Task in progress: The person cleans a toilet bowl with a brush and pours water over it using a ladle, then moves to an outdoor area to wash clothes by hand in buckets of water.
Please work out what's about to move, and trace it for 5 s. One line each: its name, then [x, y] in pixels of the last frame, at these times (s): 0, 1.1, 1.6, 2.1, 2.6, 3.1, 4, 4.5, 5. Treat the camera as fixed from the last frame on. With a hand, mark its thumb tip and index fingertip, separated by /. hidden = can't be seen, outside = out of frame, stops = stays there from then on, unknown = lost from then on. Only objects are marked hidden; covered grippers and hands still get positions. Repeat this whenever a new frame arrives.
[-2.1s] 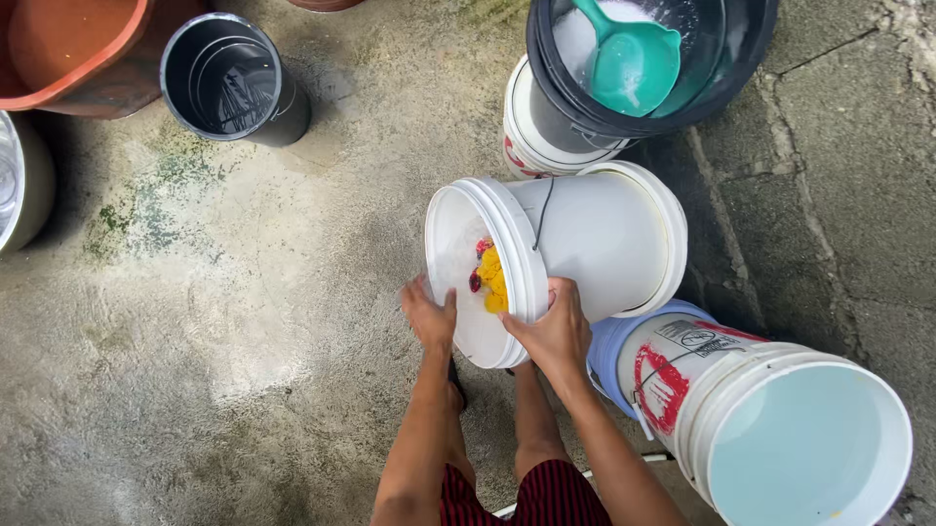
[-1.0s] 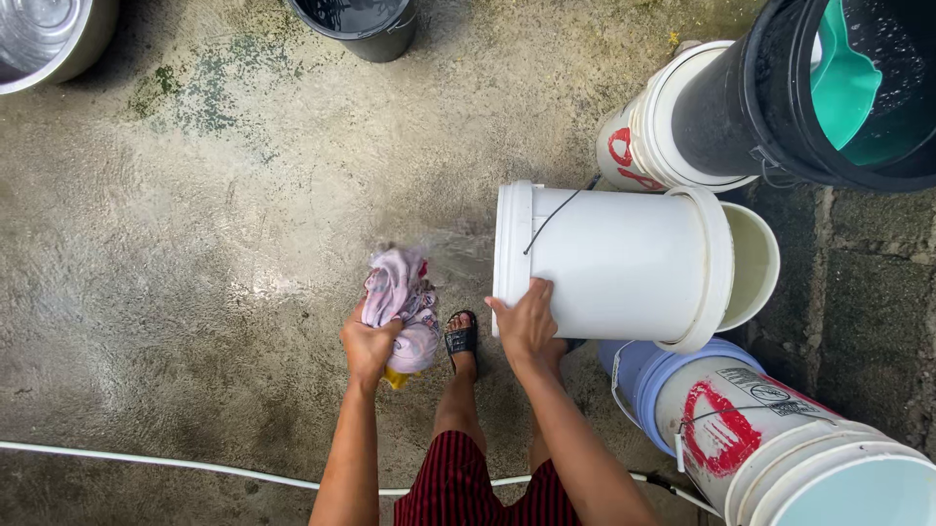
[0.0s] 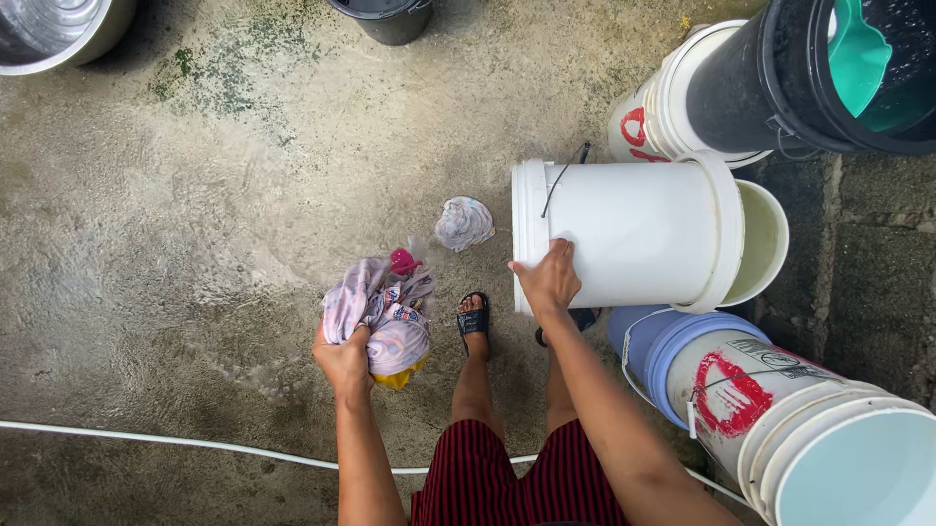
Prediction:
white plastic bucket: [626, 237] [781, 264] [780, 255] [821, 259] [821, 255] [822, 268] [570, 157] [562, 107] [563, 107]
bundle of pink, red and yellow clothes: [377, 317] [637, 254] [891, 229] [555, 119] stops
white cloth with bright pink patch: [404, 263] [643, 191] [618, 185] stops
left hand: [364, 326]/[346, 306] [824, 295]/[834, 244] outside [736, 283]/[711, 231] [749, 252]/[737, 196] [722, 272]/[720, 216] [486, 205]/[477, 173] [519, 162]/[501, 144] [465, 253]/[462, 229]
right hand: [513, 264]/[557, 245] [871, 311]/[863, 298] [834, 319]/[826, 304] [846, 329]/[849, 298] [806, 340]/[815, 316] [834, 354]/[838, 326] [595, 246]/[594, 236] [579, 249]/[583, 242] [593, 219]/[592, 201]

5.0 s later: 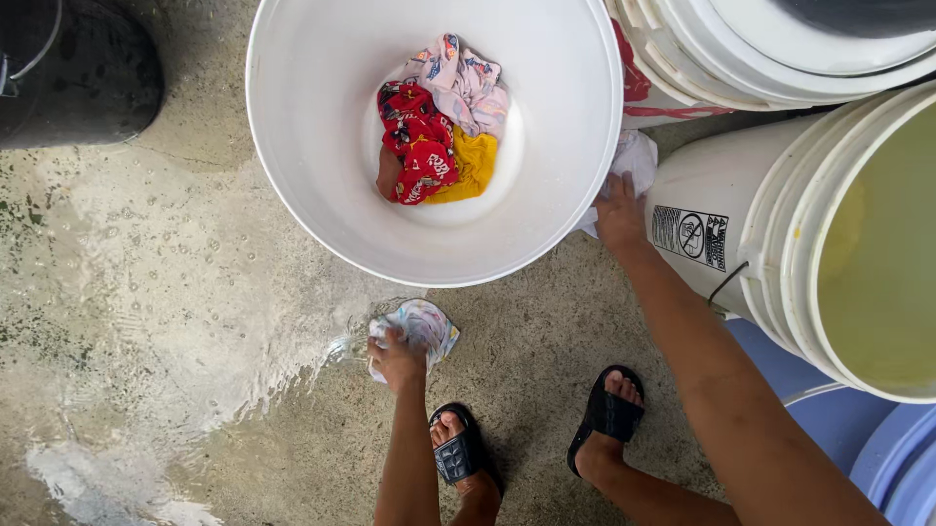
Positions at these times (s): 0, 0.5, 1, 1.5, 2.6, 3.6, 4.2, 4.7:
small pale patterned cloth: [415, 335] [419, 376] hidden hidden hidden hidden outside hidden
white cloth with bright pink patch: [624, 172] [709, 323] hidden hidden hidden hidden hidden hidden
left hand: [438, 347]/[417, 316] [421, 415]/[403, 430] outside unknown
right hand: [602, 219]/[587, 192] [695, 329]/[697, 322] outside unknown

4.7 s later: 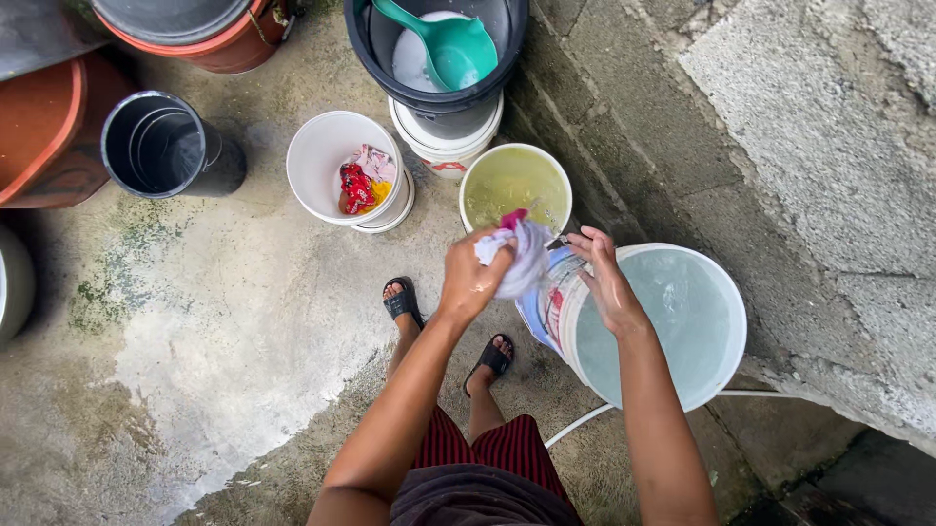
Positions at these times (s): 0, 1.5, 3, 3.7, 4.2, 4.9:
white cloth with bright pink patch: [515, 251] hidden hidden hidden [353, 165] [353, 165]
green plastic ladle: [453, 48] [423, 55] [220, 106] [246, 53] [440, 69] outside
wide black plastic bucket: [436, 37] [406, 1] [449, 18] stops
left hand: [504, 252]/[505, 248] [400, 70]/[387, 67] [235, 161]/[225, 157] [256, 156]/[243, 121] [437, 100]/[437, 98] [249, 73]/[256, 62]
right hand: [602, 242]/[584, 233] [475, 89]/[488, 71] [513, 98]/[533, 86] [514, 128]/[525, 119] [537, 148]/[543, 130] [514, 164]/[516, 153]

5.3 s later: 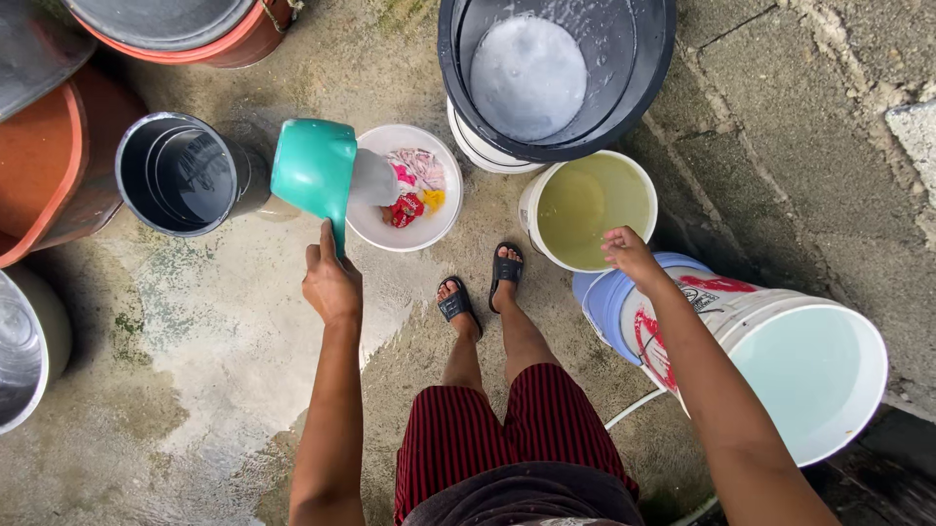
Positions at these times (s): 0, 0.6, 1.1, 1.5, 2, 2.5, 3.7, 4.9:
white bucket with yellowish inside and black label: [591, 212] [592, 213] [589, 215] [569, 234] [512, 273] [493, 277] [503, 326] [580, 230]
green plastic ladle: [314, 172] [393, 205] [408, 264] [407, 309] [467, 261] [413, 295] [390, 354] [498, 51]
left hand: [339, 253]/[326, 221] [451, 250]/[442, 259] [462, 302]/[455, 307] [469, 332]/[457, 335] [504, 302]/[492, 298] [468, 321]/[460, 324] [474, 364]/[454, 369] [492, 76]/[475, 84]
right hand: [608, 246]/[606, 235] [653, 214]/[659, 191] [634, 182]/[646, 161] [632, 225]/[635, 209] [495, 299]/[493, 301] [550, 252]/[565, 236] [549, 317]/[569, 269] [614, 284]/[628, 254]

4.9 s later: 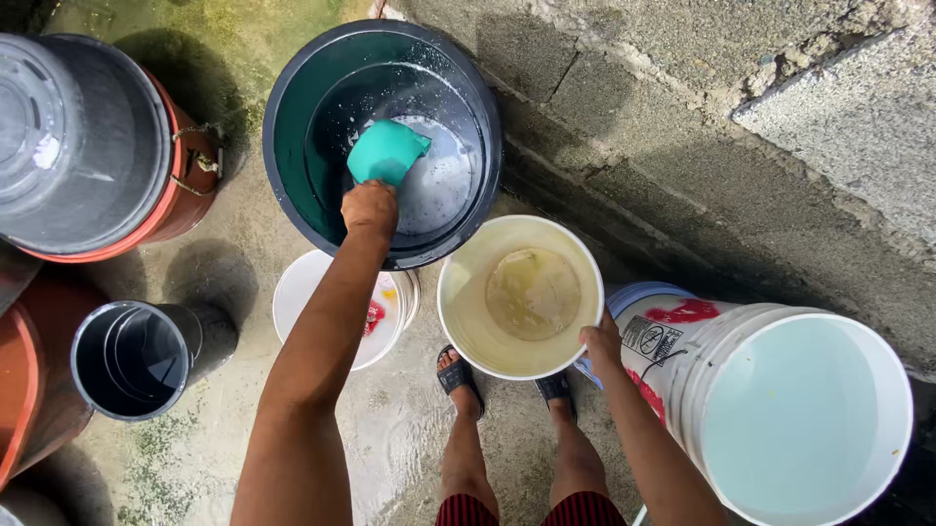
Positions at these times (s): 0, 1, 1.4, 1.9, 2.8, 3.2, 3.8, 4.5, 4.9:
white bucket with yellowish inside and black label: [521, 297] [554, 267] stops
green plastic ladle: [385, 155] [492, 175] [577, 216] [369, 122] [380, 188] [208, 311] [230, 305] outside outside
wide black plastic bucket: [382, 143] [382, 143] [382, 143] [382, 143] [356, 183] [533, 290] outside outside outside
left hand: [385, 179]/[375, 190] [444, 282]/[446, 229] [495, 307]/[531, 267] [318, 200]/[335, 162] [293, 254]/[324, 255] [128, 472]/[172, 433] [252, 390]/[237, 350] outside outside
right hand: [585, 336]/[590, 299] [589, 312]/[599, 296] [587, 419]/[576, 403] [494, 225]/[508, 212] [481, 234]/[479, 207] [631, 373]/[644, 355] outside outside outside

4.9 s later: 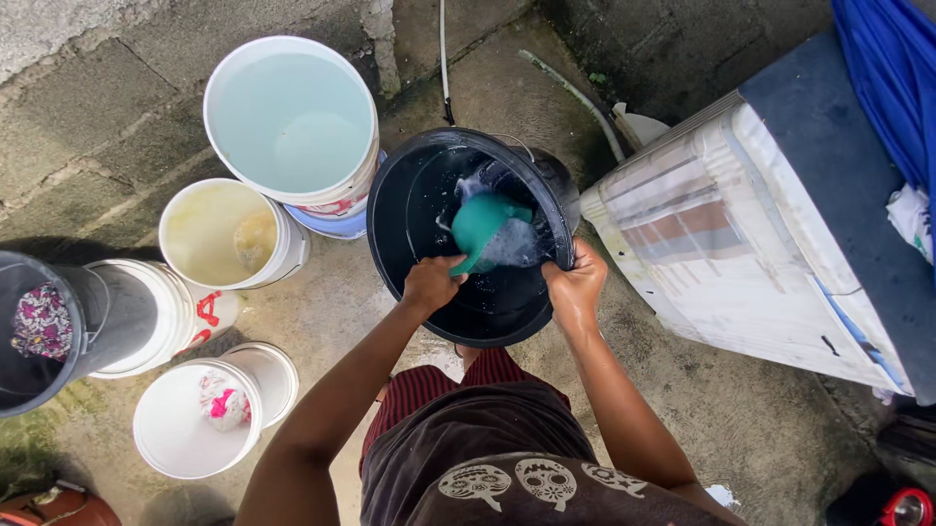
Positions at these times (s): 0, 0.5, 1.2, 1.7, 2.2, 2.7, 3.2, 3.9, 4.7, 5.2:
green plastic ladle: [488, 232] [379, 273] outside [131, 152] [527, 59] [589, 81] [749, 119] [818, 182] [764, 16] outside
wide black plastic bucket: [471, 237] [397, 264] [333, 300] [431, 239] [543, 109] [607, 28] [710, 194] [798, 177] [737, 46] outside
left hand: [449, 267]/[457, 245] [323, 343]/[348, 353] outside [164, 244]/[150, 219] [465, 133]/[485, 95] [541, 98]/[554, 72] [772, 50]/[784, 55] [771, 128]/[795, 142] [690, 49]/[707, 23] outside
right hand: [548, 263]/[552, 259] [471, 263]/[466, 255] [411, 299]/[404, 286] [504, 272]/[507, 255] [605, 162]/[614, 142] [655, 103]/[667, 87] [709, 271]/[743, 269] [814, 275]/[848, 274] [802, 105]/[801, 109] outside

